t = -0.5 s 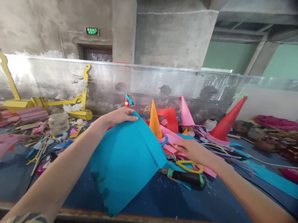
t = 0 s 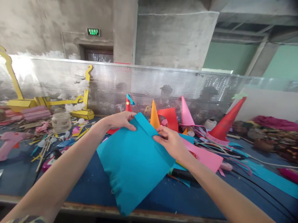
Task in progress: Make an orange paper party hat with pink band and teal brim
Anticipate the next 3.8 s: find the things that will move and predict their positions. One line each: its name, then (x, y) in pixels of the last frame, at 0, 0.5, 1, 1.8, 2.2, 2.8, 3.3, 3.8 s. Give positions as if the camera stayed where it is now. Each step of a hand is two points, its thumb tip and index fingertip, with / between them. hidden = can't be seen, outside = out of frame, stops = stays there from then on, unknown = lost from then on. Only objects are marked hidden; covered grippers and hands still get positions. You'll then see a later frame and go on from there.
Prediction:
teal paper sheet: (133, 162) (128, 165) (107, 169) (110, 172) (121, 165) (133, 153) (132, 154) (128, 179)
teal paper strip: (154, 135) (158, 135) (171, 148) (148, 160) hidden hidden hidden hidden
left hand: (140, 130)/(144, 124) (136, 133)/(142, 128) (115, 133)/(125, 128) (124, 142)/(133, 140) (128, 137)/(135, 133) (112, 138)/(118, 135) (111, 137)/(117, 135) (109, 151)/(114, 149)
right hand: (153, 136)/(154, 134) (157, 137)/(156, 129) (162, 143)/(159, 139) (146, 150)/(145, 147) (142, 155)/(144, 152) (153, 153)/(155, 152) (154, 159)/(155, 158) (154, 189)/(153, 178)

